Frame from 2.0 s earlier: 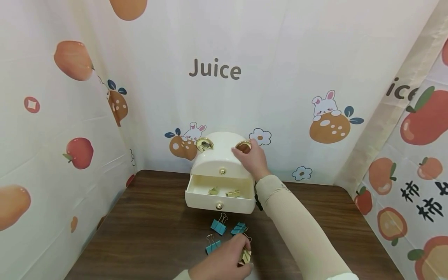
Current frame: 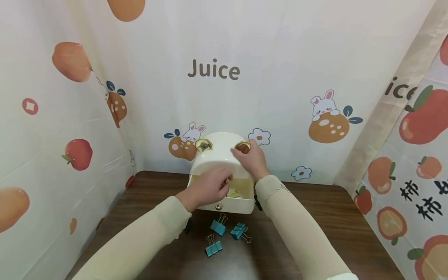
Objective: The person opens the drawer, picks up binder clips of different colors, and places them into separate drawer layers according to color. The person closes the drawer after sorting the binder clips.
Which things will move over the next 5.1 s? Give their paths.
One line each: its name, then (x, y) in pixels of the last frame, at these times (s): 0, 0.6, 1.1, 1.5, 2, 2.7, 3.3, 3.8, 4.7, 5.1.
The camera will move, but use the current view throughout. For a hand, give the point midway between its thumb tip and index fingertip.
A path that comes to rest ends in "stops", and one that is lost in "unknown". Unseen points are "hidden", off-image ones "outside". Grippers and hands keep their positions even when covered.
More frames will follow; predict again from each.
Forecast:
yellow binder clip: (228, 181) hidden hidden hidden hidden (218, 192) (218, 192) (218, 192) hidden hidden
cream lower drawer with gold knob: (221, 202) (221, 202) (221, 202) (221, 202) (221, 202) (221, 202) (219, 196) (219, 194) (221, 185) (221, 183)
left hand: (229, 185) (234, 191) (232, 195) (228, 192) (220, 197) (214, 209) (223, 209) (222, 207) (224, 196) (224, 191)

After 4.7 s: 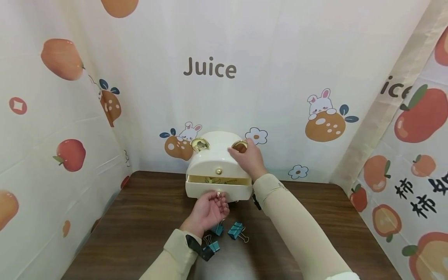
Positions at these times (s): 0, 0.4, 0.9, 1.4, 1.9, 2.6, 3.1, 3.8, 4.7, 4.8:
cream arched upper drawer with gold knob: (218, 169) (218, 169) (218, 169) (218, 169) (218, 169) (218, 169) (219, 167) (219, 170) (218, 179) (217, 181)
left hand: (221, 196) (221, 191) (220, 187) (219, 189) (219, 187) (218, 175) (223, 171) (221, 173) (220, 190) (220, 192)

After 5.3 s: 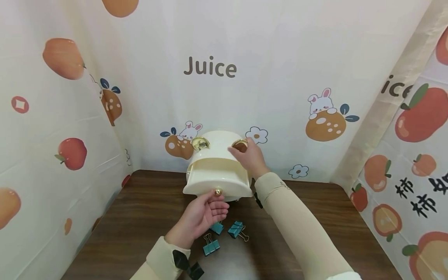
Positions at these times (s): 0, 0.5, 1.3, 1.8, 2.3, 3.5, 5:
teal binder clip: (211, 247) (211, 247) (211, 247) (211, 245) (207, 247) (209, 233) (203, 198)
left hand: (219, 196) (202, 204) (211, 237) (209, 248) (206, 237) (205, 232) (206, 200)

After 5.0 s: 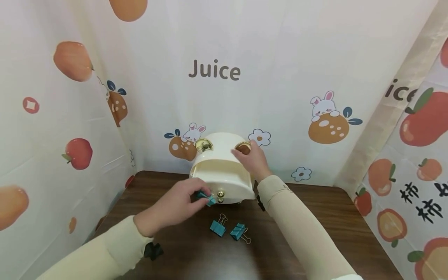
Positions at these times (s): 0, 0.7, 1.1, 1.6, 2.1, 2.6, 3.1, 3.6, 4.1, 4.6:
teal binder clip: (206, 198) (195, 173) (197, 171) (201, 171) (203, 172) stops
left hand: (209, 200) (199, 175) (200, 175) (205, 175) (206, 177) (208, 167) (201, 175) (209, 211) (219, 218) (220, 222)

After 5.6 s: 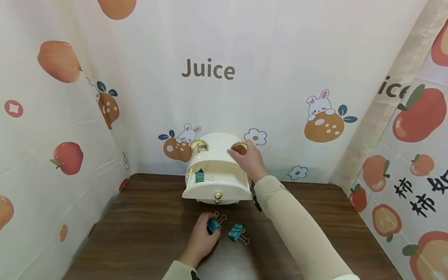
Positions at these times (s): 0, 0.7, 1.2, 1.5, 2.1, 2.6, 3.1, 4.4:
teal binder clip: (214, 226) (217, 224) (220, 223) (219, 222) (217, 205) (214, 163) (217, 168) (209, 177)
left hand: (218, 224) (219, 227) (219, 223) (218, 223) (220, 211) (219, 166) (221, 169) (219, 166)

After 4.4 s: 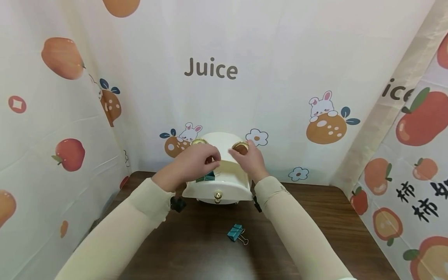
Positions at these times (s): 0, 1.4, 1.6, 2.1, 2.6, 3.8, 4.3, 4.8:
teal binder clip: (235, 232) (235, 232) (235, 232) (237, 233) (235, 231) (235, 215) (241, 211) (238, 201)
left hand: (219, 166) (239, 222) (237, 228) (240, 237) (240, 235) (241, 213) (247, 211) (242, 203)

